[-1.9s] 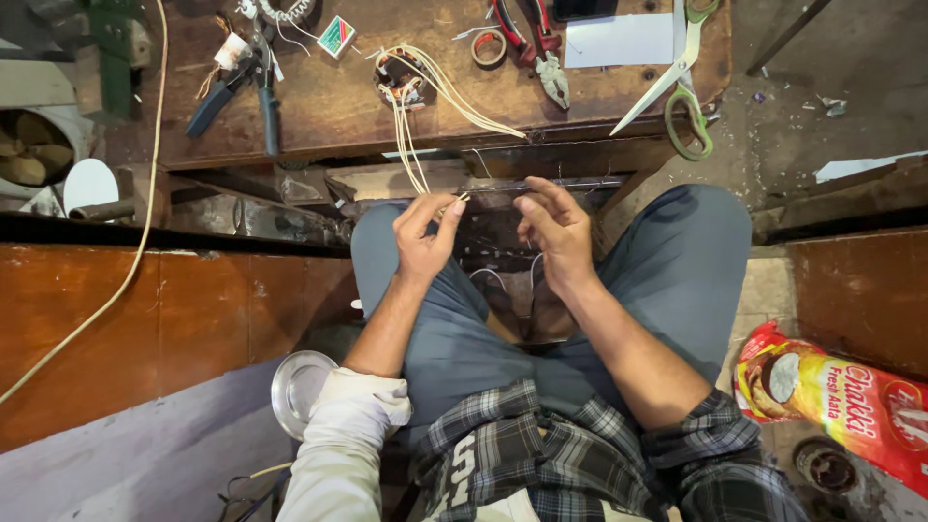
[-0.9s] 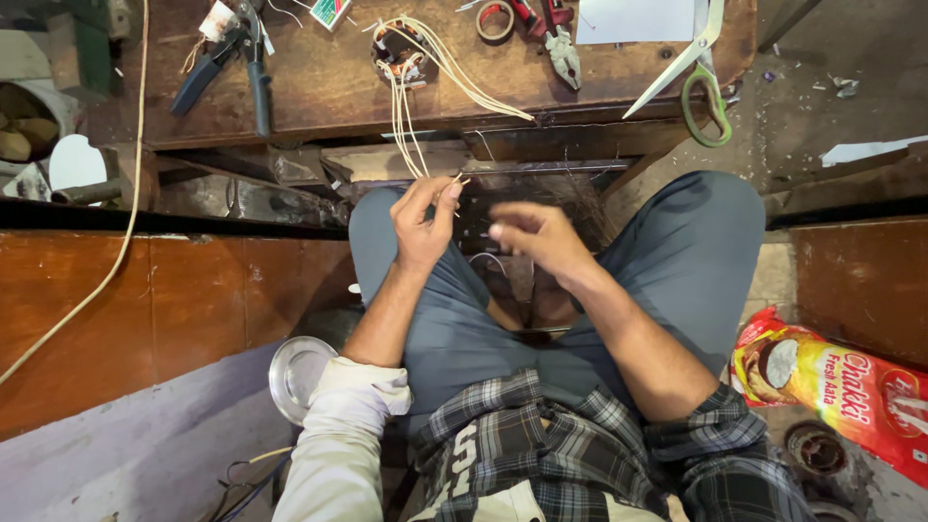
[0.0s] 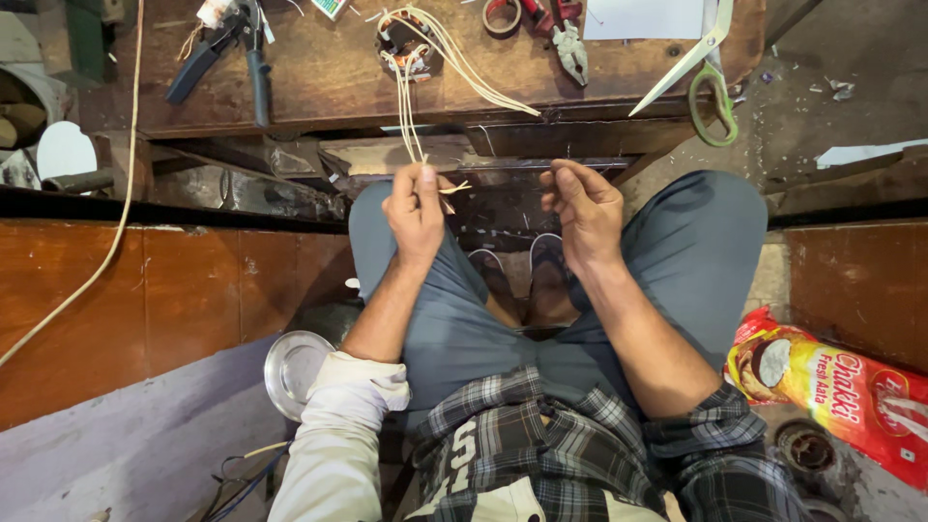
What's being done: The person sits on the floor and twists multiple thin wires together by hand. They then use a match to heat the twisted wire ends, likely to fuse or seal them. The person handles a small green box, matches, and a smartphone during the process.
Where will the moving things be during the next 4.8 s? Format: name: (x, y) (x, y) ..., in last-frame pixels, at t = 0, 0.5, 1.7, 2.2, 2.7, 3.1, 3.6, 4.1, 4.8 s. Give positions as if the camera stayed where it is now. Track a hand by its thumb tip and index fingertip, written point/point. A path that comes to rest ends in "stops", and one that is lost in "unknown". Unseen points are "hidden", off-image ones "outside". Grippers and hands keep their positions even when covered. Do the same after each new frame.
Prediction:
bunch of cream-sleeved coil wires: (410, 135) (412, 140) (418, 142) (416, 147) (417, 154) (419, 158) (435, 153) (413, 142) (422, 137)
wooden drawer: (560, 141) (560, 141) (560, 141) (560, 141) (560, 141) (560, 141) (560, 141) (560, 141) (589, 178)
left hand: (429, 171)/(434, 172) (408, 170)/(420, 172) (481, 199)/(481, 181) (395, 217)/(397, 204) (449, 229)/(437, 208) (451, 197)/(465, 192) (473, 203)/(485, 198) (444, 194)/(454, 186) (456, 185)/(465, 181)
right hand: (564, 174)/(557, 164) (569, 171)/(561, 164) (574, 170)/(566, 160) (487, 210)/(493, 179) (511, 202)/(508, 196) (491, 216)/(489, 213) (484, 215)/(480, 208) (529, 187)/(541, 174) (572, 224)/(592, 221)

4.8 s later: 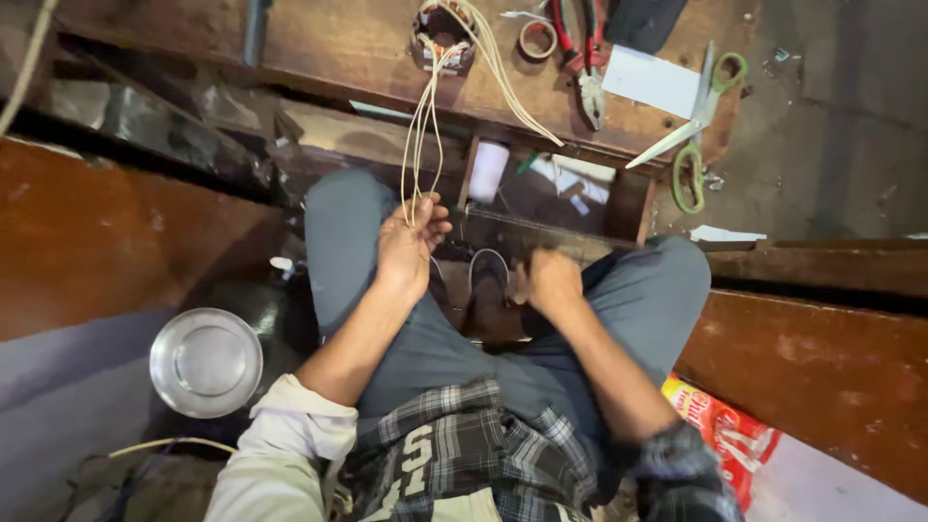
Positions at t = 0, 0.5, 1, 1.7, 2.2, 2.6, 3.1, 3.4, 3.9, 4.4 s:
bunch of cream-sleeved coil wires: (420, 152) (425, 122) (408, 115) (414, 157) (423, 151) (425, 147) (416, 147) (421, 140) stops
wooden drawer: (545, 225) (547, 209) (547, 209) (538, 182) (558, 181) stops
brown sandpaper piece: hidden hidden (549, 187) (540, 194) (518, 207) (519, 210) (528, 217) (528, 210) (539, 212) (539, 215)
left hand: (427, 203)/(436, 200) (445, 193)/(456, 191) (463, 192)/(476, 185) (471, 212)/(478, 199) (504, 216)/(504, 205) (503, 220)/(506, 202) (482, 220)/(458, 181) (451, 306)/(427, 243) (470, 239)/(470, 199) (440, 207)/(402, 205)
right hand: (519, 262)/(536, 262) (569, 215)/(561, 202) (562, 203)/(558, 184) (532, 191)/(535, 182) (509, 225)/(512, 205) (511, 227)/(509, 206) (521, 218)/(524, 201) (523, 214)/(524, 185) (536, 211)/(537, 188) (536, 217)/(536, 196)

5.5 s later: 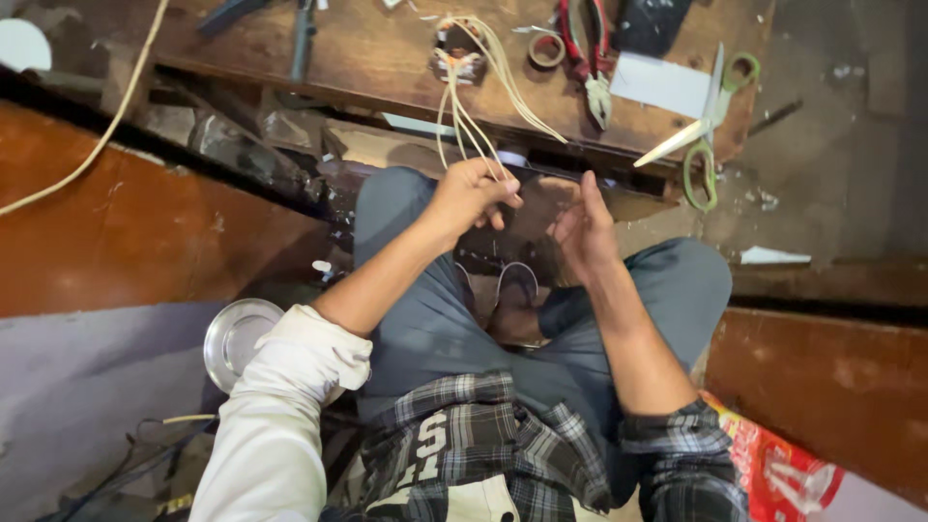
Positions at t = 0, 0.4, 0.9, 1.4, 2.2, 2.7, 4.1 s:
brown sandpaper piece: (554, 207) (528, 200) (529, 200) (588, 252) (529, 237) (545, 216) (519, 215)
left hand: (511, 184)/(511, 188) (519, 178)/(515, 180) (514, 171)/(510, 173) (509, 174)/(507, 172) (503, 166)/(498, 166) (506, 168)/(501, 168) (496, 173)/(493, 170)
right hand: (584, 179)/(545, 182) (521, 199)/(525, 180) (521, 196)/(528, 182) (588, 237)/(594, 224) (526, 224)/(537, 206) (557, 205)/(559, 189) (526, 202)/(525, 189)

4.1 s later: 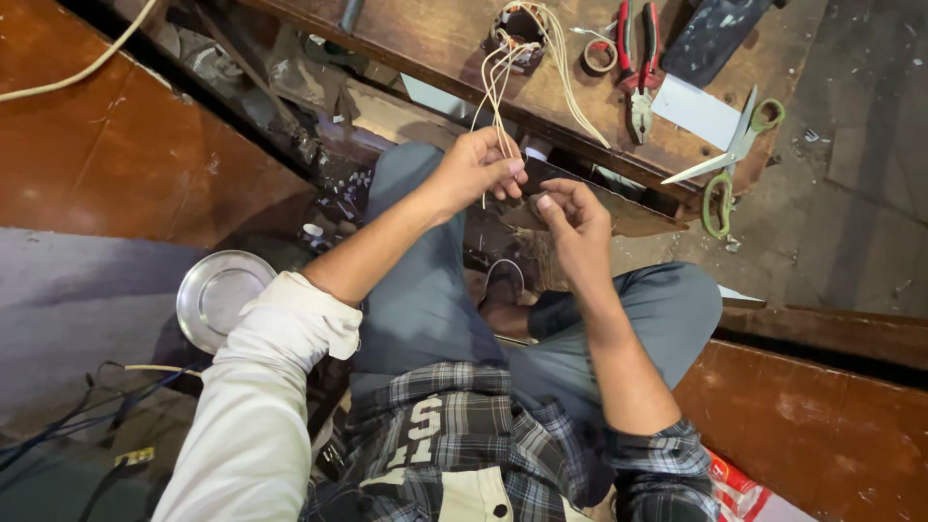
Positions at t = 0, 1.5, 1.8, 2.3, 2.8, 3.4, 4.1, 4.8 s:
bunch of cream-sleeved coil wires: (496, 113) (505, 103) (488, 92) (485, 92) (466, 95) (467, 121) (493, 141) (489, 159)
brown sandpaper piece: (534, 212) (517, 222) (521, 231) (564, 266) (568, 263) (563, 265) stops
left hand: (518, 164)/(515, 161) (528, 158)/(524, 154) (517, 146)/(511, 142) (502, 137)/(496, 142) (450, 144)/(456, 150) (483, 184)/(471, 196) (517, 196)/(511, 210) (511, 192)/(511, 204)
right hand: (543, 200)/(544, 187) (535, 203)/(535, 187) (530, 215)/(542, 193) (589, 257)/(588, 244) (601, 253)/(593, 242) (585, 253)/(579, 244) (583, 249)/(581, 237) (583, 247)/(584, 233)

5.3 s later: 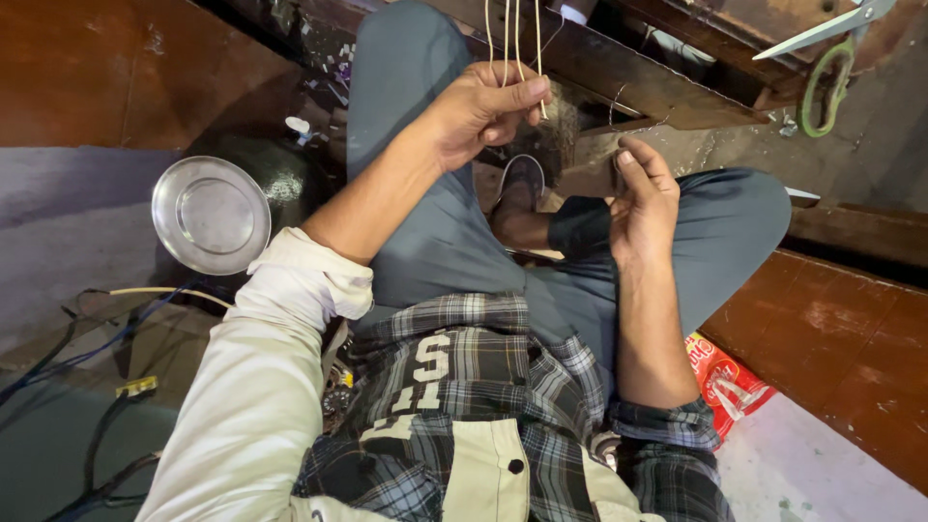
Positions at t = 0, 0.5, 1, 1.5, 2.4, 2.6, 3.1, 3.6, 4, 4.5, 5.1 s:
bunch of cream-sleeved coil wires: (512, 36) (506, 31) (494, 27) (479, 24) (477, 25) (489, 23) (475, 22) (483, 24) (502, 26) (497, 23) (481, 25)
brown sandpaper piece: (597, 174) (586, 135) (540, 131) (592, 155) (570, 157) (548, 131) (566, 161) (563, 160) (557, 152) (533, 144) (730, 119)
left hand: (540, 82)/(541, 100) (537, 86)/(536, 100) (536, 87)/(529, 98) (529, 74)/(522, 90) (530, 76)/(523, 92) (535, 80)/(530, 90) (526, 74)/(520, 86) (529, 81)/(524, 94) (536, 79)/(528, 100) (526, 73)/(523, 92) (505, 65)/(512, 87)
right hand: (625, 157)/(627, 141) (605, 126)/(607, 103) (551, 121)/(562, 94) (620, 142)/(628, 124) (590, 157)/(598, 136) (565, 126)/(572, 103) (575, 151)/(589, 122) (574, 157)/(588, 129) (572, 156)/(583, 130) (532, 147)/(558, 101) (762, 121)/(791, 101)

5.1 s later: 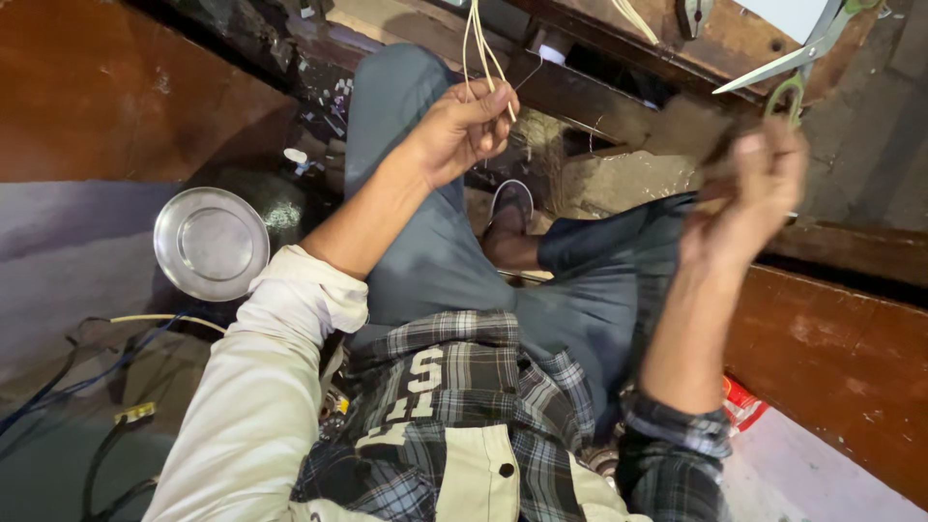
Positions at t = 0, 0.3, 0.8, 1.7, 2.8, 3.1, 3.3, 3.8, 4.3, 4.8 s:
bunch of cream-sleeved coil wires: (480, 55) (481, 44) (483, 44) (484, 49) (504, 63) (504, 63) (504, 63) (504, 63) (496, 47) (522, 20)
brown sandpaper piece: (710, 138) (801, 43) (793, 26) stops
left hand: (501, 90)/(508, 110) (487, 84)/(498, 113) (490, 81)/(510, 102) (484, 87)/(503, 90) (499, 202)/(513, 196) (497, 185)/(509, 183) (491, 153)/(504, 150) (460, 177)/(465, 167) (468, 176)/(454, 138) (539, 165)/(561, 133)
right hand: (740, 139)/(766, 121) (835, 21)/outside (566, 152)/(556, 136) (512, 226)/(519, 182) (508, 234)/(522, 183) (506, 237)/(522, 186) (507, 240)/(520, 188) (579, 175)/(574, 162) (538, 161)/(534, 151) (549, 176)/(549, 167)

